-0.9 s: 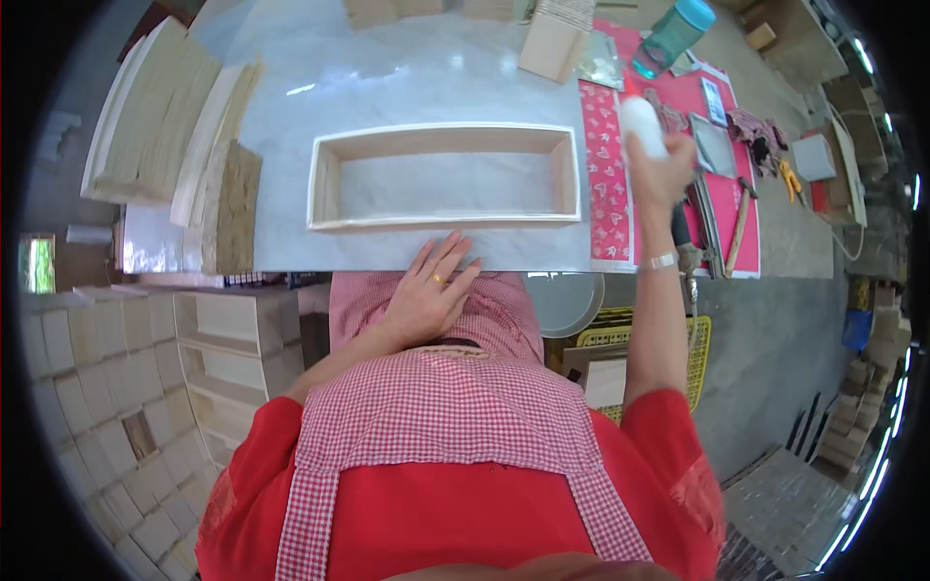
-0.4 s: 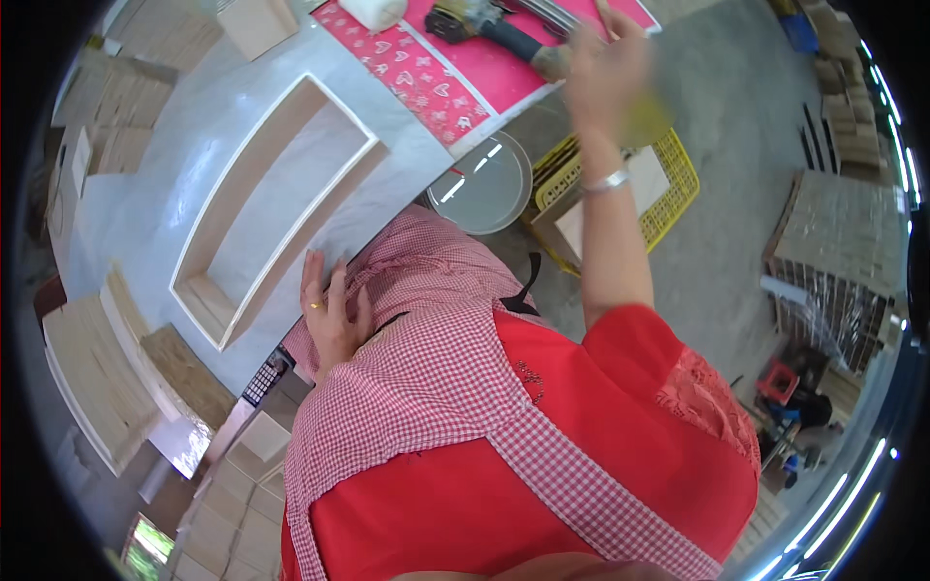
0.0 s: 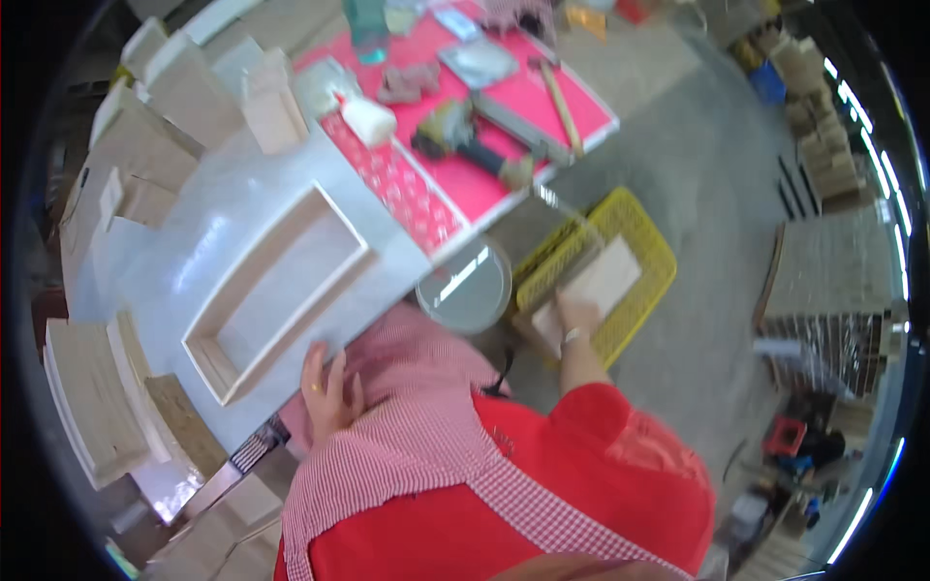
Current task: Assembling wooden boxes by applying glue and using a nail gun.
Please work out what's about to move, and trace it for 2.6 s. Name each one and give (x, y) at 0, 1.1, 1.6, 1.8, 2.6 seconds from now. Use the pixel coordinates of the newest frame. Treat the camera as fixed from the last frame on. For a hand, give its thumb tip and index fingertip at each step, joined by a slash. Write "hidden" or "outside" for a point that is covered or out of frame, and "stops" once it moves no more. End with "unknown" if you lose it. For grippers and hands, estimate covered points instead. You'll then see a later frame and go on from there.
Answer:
thin rectangular plywood panel: (593, 290) (221, 343) (255, 314) (268, 290) (301, 265)
left hand: (349, 376)/(338, 353) (254, 409)/(240, 407) (242, 387)/(226, 382) (236, 393)/(226, 390) (234, 397)/(222, 392)
right hand: (555, 291)/(581, 306) (375, 268)/(278, 207) (342, 255)/(247, 237) (336, 262)/(253, 241) (390, 212)/(385, 200)

